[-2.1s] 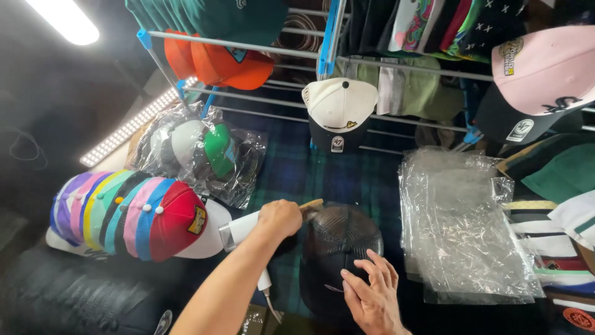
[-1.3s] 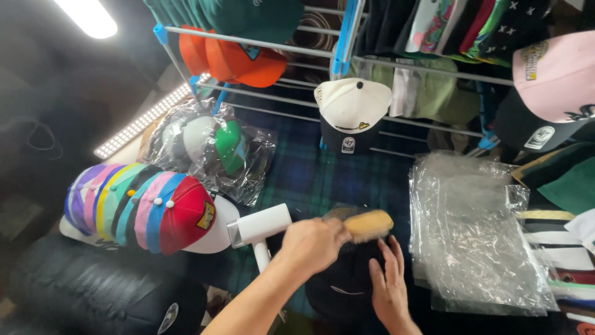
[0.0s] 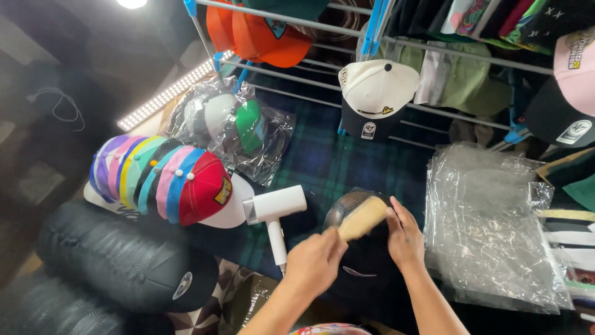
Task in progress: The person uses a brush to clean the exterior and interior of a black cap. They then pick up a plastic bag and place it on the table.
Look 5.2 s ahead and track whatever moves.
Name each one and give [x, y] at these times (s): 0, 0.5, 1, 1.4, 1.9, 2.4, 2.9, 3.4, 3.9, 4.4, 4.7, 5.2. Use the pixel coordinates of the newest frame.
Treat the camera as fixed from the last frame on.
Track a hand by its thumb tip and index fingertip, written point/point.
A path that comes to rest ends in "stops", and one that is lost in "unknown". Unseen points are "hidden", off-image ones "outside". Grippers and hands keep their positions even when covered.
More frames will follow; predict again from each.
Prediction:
wooden cleaning brush: [359, 221] [313, 247] [314, 230] [320, 225] [394, 188] [373, 179] [367, 221] [372, 192] [410, 215] [381, 194] [415, 220] [406, 265]
left hand: [343, 245]/[332, 245] [309, 268]/[309, 279] [311, 256]/[309, 254] [335, 249]/[323, 262] [364, 273]/[366, 267] [382, 266]/[387, 256] [384, 268]/[384, 253] [384, 271]/[384, 255] [371, 274]/[368, 257] [372, 275]/[372, 259] [370, 276]/[371, 260] [363, 219]/[363, 205]
right hand: [389, 207]/[391, 199] [392, 210]/[392, 200] [394, 209]/[390, 199] [333, 293]/[340, 249] [413, 215]/[409, 194] [386, 179]/[380, 179] [395, 242]/[386, 224] [395, 209]/[388, 196] [421, 249]/[425, 226] [399, 213]/[398, 200] [422, 249]/[419, 250] [406, 287]/[395, 295]

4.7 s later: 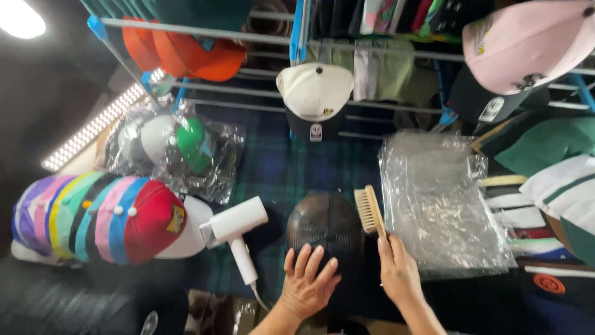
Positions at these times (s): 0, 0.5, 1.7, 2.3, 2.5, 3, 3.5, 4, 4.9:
wooden cleaning brush: [372, 213] [372, 256] [338, 215] [370, 212] [375, 217] [378, 250] [371, 229] [376, 234] [341, 206]
left hand: [338, 277]/[336, 262] [322, 222]/[319, 208] [308, 227]/[302, 206] [311, 227]/[304, 204] [310, 226]/[303, 205] [309, 225]/[303, 205] [309, 226]/[305, 206] [309, 224]/[305, 206] [351, 231]/[343, 216]
right hand: [382, 240]/[380, 241] [375, 278]/[367, 287] [357, 238]/[362, 222] [382, 230]/[373, 241] [385, 243]/[375, 249] [383, 270]/[375, 281] [381, 261]/[379, 257] [381, 258]/[379, 265] [352, 252]/[349, 248]

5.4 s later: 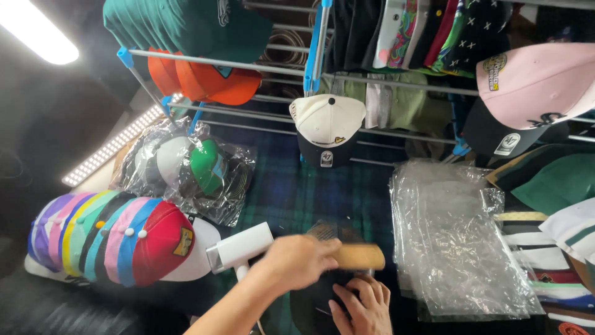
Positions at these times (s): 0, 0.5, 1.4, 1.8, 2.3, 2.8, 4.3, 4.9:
wooden cleaning brush: [353, 256] [330, 222] [302, 294] [297, 323] [288, 318] [305, 332] [330, 323] [311, 315]
left hand: [335, 260]/[339, 242] [318, 229]/[309, 230] [298, 321]/[301, 325] outside outside [257, 332]/[267, 324] [285, 313]/[295, 326] [259, 318]/[295, 317]
right hand: [331, 302]/[336, 286] [341, 299]/[338, 286] [351, 252]/[354, 234] [349, 250]/[352, 231] outside outside outside outside

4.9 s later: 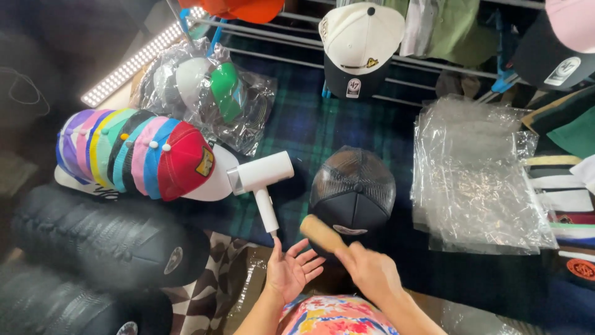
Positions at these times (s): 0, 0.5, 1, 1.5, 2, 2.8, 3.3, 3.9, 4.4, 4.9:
wooden cleaning brush: [325, 236] [391, 249] [370, 248] [414, 246] [397, 188] [408, 208] [365, 175] [376, 144] [383, 155] [390, 172]
left hand: [275, 237]/[309, 240] [314, 236]/[313, 241] [314, 239]/[312, 248] [314, 236]/[312, 248] [313, 236]/[309, 249] [351, 232]/[342, 210] [375, 216]/[370, 208] stops
right hand: [340, 255]/[354, 259] [403, 265]/[408, 274] [386, 260]/[406, 267] [421, 271]/[430, 278] [410, 217]/[425, 233] [408, 233]/[402, 248] [386, 202]/[391, 177] [394, 156]/[392, 150] [404, 174]/[405, 159] [403, 179]/[392, 191]

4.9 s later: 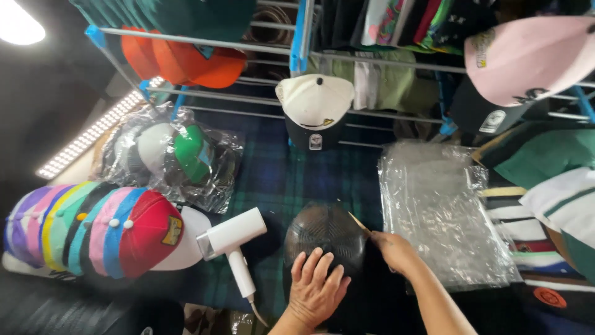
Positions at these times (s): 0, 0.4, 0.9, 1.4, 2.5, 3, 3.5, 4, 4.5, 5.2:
wooden cleaning brush: [361, 224] [372, 227] [377, 266] [375, 259] [373, 269] [366, 217] [363, 223] [382, 256] [347, 250] [345, 237]
left hand: [348, 278]/[342, 269] [349, 278]/[342, 268] [350, 280]/[342, 269] [348, 279]/[342, 269] [349, 278]/[342, 268] [349, 279]/[343, 270] [349, 277]/[343, 268] [350, 278]/[343, 268] [362, 280]/[365, 280] [329, 239]/[314, 238]
right hand: [373, 232]/[364, 243] [383, 246]/[386, 235] [380, 292]/[372, 284] [378, 283]/[378, 275] [378, 286]/[370, 291] [378, 234]/[382, 226] [372, 234]/[365, 247] [389, 283]/[384, 274] [360, 290]/[357, 264] [312, 277]/[316, 279]

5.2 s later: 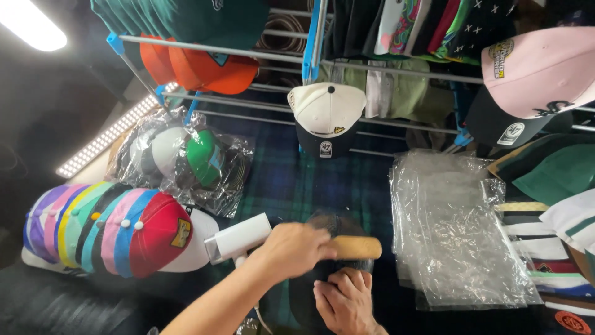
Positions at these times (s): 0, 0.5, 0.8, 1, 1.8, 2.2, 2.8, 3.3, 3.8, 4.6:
wooden cleaning brush: [351, 248] [363, 225] [332, 203] [344, 238] [302, 222] [284, 255] [285, 278] [273, 265] [276, 266] [339, 245]
left hand: [334, 250]/[318, 247] [352, 221]/[335, 225] [319, 211]/[312, 211] [329, 247]/[322, 247] [292, 238]/[281, 251] [277, 279]/[271, 294] [281, 299]/[284, 319] [267, 285]/[265, 307] [267, 276]/[260, 293] [321, 259]/[309, 257]
right hand: [316, 287]/[320, 289] [317, 288]/[317, 285] [318, 286]/[320, 287] [316, 288]/[318, 287] [321, 288]/[320, 287] [334, 284]/[334, 279] [333, 289]/[334, 267] [333, 289]/[332, 266] [337, 290]/[341, 269] [333, 304]/[326, 293]

